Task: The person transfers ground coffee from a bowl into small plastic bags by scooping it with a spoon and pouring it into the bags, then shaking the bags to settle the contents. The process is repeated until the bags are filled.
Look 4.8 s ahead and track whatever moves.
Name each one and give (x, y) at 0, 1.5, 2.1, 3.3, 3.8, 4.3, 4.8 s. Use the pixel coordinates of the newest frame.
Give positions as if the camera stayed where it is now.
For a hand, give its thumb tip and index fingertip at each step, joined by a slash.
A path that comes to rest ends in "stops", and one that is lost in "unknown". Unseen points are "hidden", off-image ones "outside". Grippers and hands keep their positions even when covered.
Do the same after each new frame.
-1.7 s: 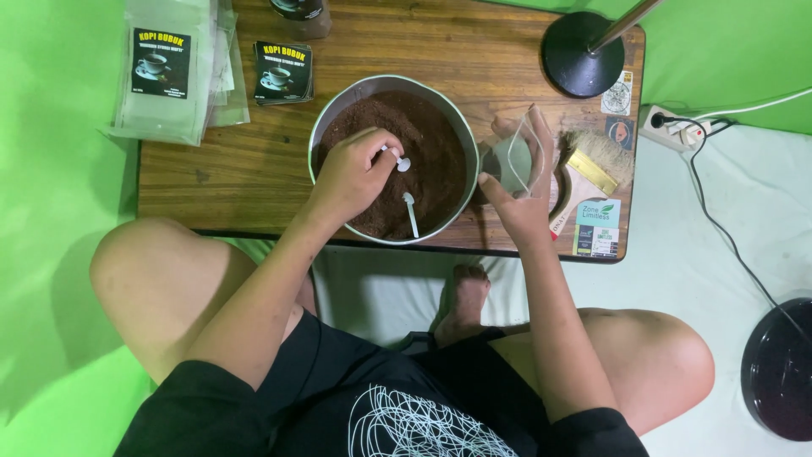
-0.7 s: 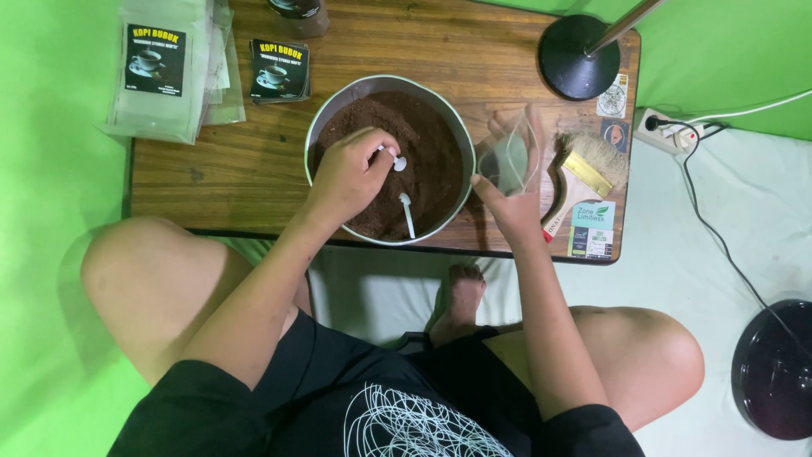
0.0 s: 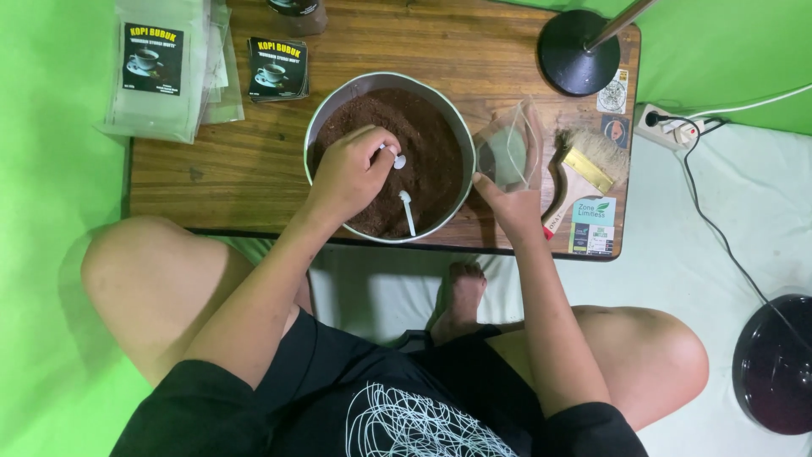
small pale green plastic spoon: (407, 211) (411, 184) (404, 130) (420, 158) (406, 123) (418, 159) (426, 160)
left hand: (391, 150)/(398, 156) (369, 138)/(365, 141) (369, 128)/(370, 128) (391, 144)/(380, 156) (388, 182)/(384, 192) (376, 135)/(369, 147) (380, 163)/(373, 170)
right hand: (471, 177)/(525, 113) (422, 206)/(419, 200) (408, 146)/(400, 130) (420, 162)/(420, 152) (412, 130)/(411, 121) (428, 158)/(428, 154) (433, 171)/(436, 166)

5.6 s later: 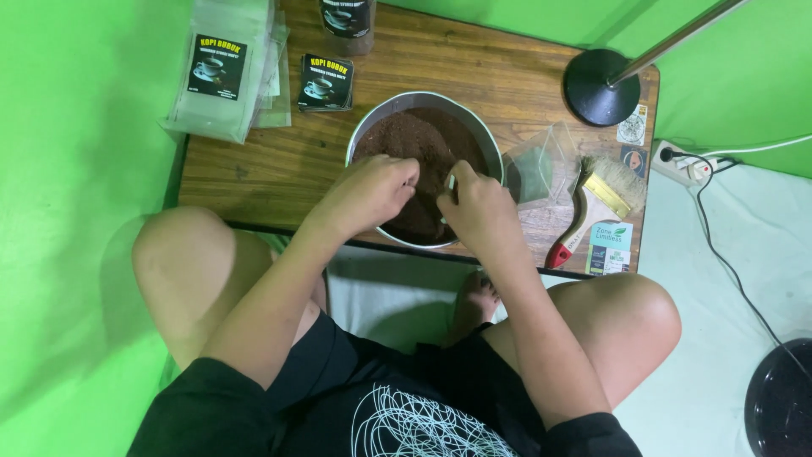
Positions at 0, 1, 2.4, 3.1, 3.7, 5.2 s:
white plastic measuring scoop: hidden hidden (404, 139) (474, 118) (522, 145) (418, 152)
small pale green plastic spoon: (450, 185) (450, 165) (445, 201) stops
clear plastic pouch with ground coffee: (539, 171) (539, 171) (539, 171) (536, 167) (541, 169) (574, 176)
left hand: (410, 188)/(409, 189) (427, 169)/(423, 176) (391, 121)/(404, 129) (453, 94)/(465, 104) (510, 136)/(522, 142) (415, 142)/(420, 151)
right hand: (451, 200)/(457, 190) (455, 175)/(457, 171) (440, 229)/(437, 203) (498, 184)/(578, 114) (510, 168)/(564, 122) (543, 172)/(611, 134)

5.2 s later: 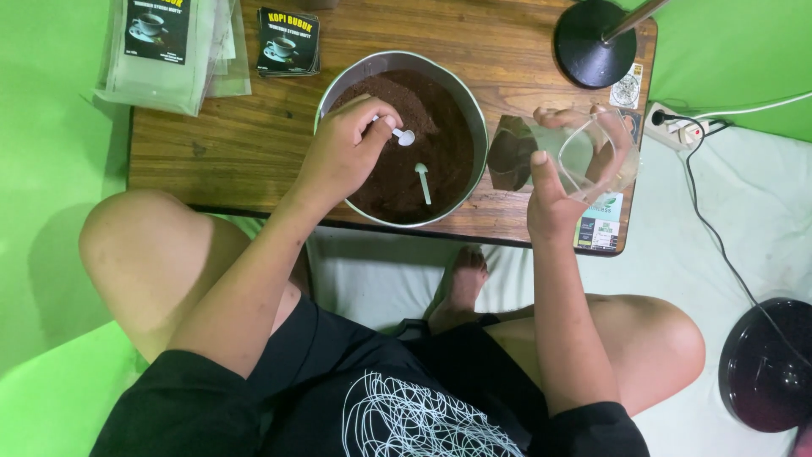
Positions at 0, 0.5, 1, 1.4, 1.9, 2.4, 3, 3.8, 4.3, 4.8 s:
white plastic measuring scoop: (395, 131) (394, 133) (390, 132) (387, 130) (387, 132) (385, 133) (388, 134) hidden hidden (397, 179)
clear plastic pouch with ground coffee: (562, 155) (538, 151) (533, 145) (543, 146) (520, 136) (523, 144) stops
left hand: (391, 119)/(397, 130) (389, 125)/(397, 133) (386, 125)/(391, 129) (384, 123)/(389, 127) (383, 125)/(387, 130) (382, 126)/(386, 131) (387, 128)/(394, 133) (390, 137)/(388, 138) (390, 144)/(388, 143) (398, 171)/(398, 185)
right hand: (529, 150)/(601, 109) (509, 151)/(593, 101) (498, 164)/(586, 89) (510, 156)/(594, 87) (481, 162)/(547, 88) (490, 162)/(573, 97) (480, 170)/(564, 99) (514, 164)/(569, 83) (499, 192)/(500, 176) (425, 193)/(426, 184)

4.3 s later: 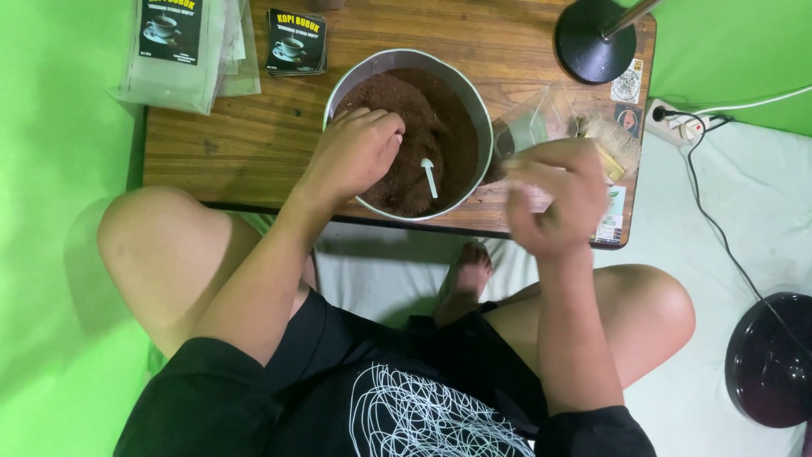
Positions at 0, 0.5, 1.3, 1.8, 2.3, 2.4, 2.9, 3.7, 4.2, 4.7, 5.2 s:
white plastic measuring scoop: hidden (404, 173) hidden hidden hidden hidden hidden (404, 107) hidden hidden hidden
small pale green plastic spoon: (430, 176) (433, 172) (417, 102) (425, 135) (432, 162) (433, 164) (428, 144) (422, 103) (430, 123) (437, 145) (433, 144)
left hand: (397, 139)/(394, 138) (405, 165)/(404, 179) (391, 95)/(394, 96) (385, 139)/(383, 143) (396, 158)/(388, 168) (401, 150)/(396, 165) (390, 123)/(388, 138) (395, 94)/(399, 100) (386, 121)/(386, 121) (396, 145)/(382, 155) (390, 127)/(380, 138)
right hand: (507, 184)/(508, 168) (431, 188)/(432, 179) (429, 113)/(423, 95) (440, 137)/(436, 132) (436, 178)/(430, 157) (431, 180)/(428, 162) (428, 141)/(427, 138) (425, 106)/(419, 99) (437, 127)/(430, 123) (439, 156)/(441, 152) (431, 157)/(436, 148)

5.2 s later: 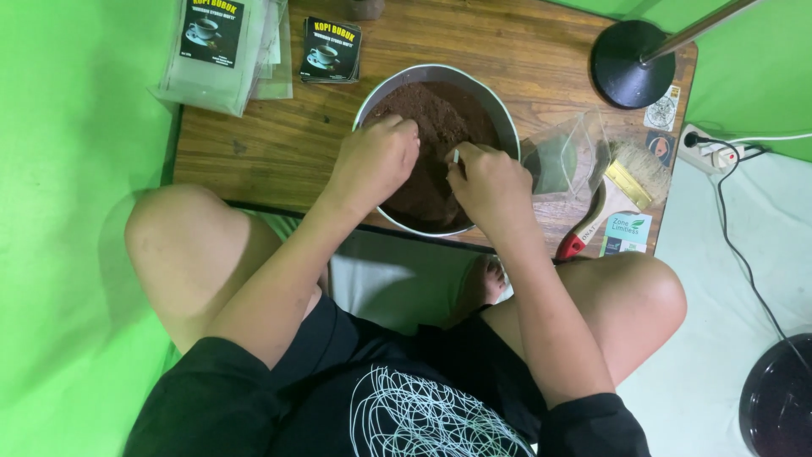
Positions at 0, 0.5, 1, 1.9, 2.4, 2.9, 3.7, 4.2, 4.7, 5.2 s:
white plastic measuring scoop: hidden hidden (418, 136) (409, 106) (525, 93) (557, 144) hidden hidden hidden hidden
small pale green plastic spoon: (455, 157) (449, 148) (460, 149) (452, 206) (452, 206) (452, 206) (452, 206) (438, 187) (439, 138) (448, 161)
clear plastic pouch with ground coffee: (565, 160) (565, 160) (565, 160) (565, 160) (544, 165) (540, 162) (551, 157) stops
left hand: (415, 139)/(404, 149) (425, 149)/(426, 157) (420, 122)/(424, 129) (407, 94)/(409, 99) (520, 79)/(525, 83) (548, 141)/(549, 145) (423, 146)/(412, 149) (406, 119)/(402, 122) (409, 126)/(391, 142) (417, 158)/(408, 170)
right hand: (453, 170)/(458, 162) (452, 161)/(452, 152) (464, 154)/(454, 144) (471, 218)/(451, 180) (507, 211)/(588, 99) (502, 194)/(536, 115) (474, 211)/(467, 188) (440, 191)/(438, 182) (441, 147)/(441, 146) (448, 173)/(457, 178)

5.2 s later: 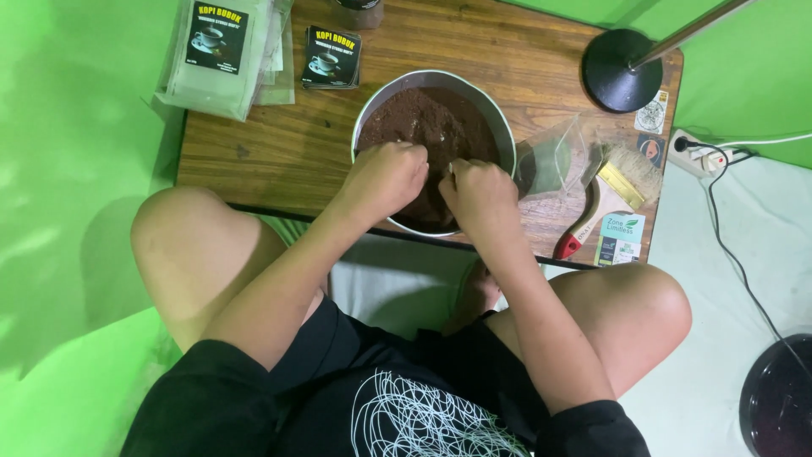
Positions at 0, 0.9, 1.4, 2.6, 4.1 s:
white plastic measuring scoop: hidden (414, 152) (407, 146) (522, 112) hidden
small pale green plastic spoon: (450, 168) (441, 179) (452, 167) (445, 217) (437, 201)
clear plastic pouch with ground coffee: (551, 160) (551, 160) (551, 160) (531, 169) (545, 156)
left hand: (420, 166)/(412, 177) (415, 140)/(418, 148) (407, 132)/(412, 139) (518, 92)/(522, 98) (420, 155)/(408, 157)
right hand: (450, 179)/(459, 184) (442, 180)/(432, 170) (458, 171)/(451, 164) (507, 175)/(586, 114) (445, 215)/(434, 212)

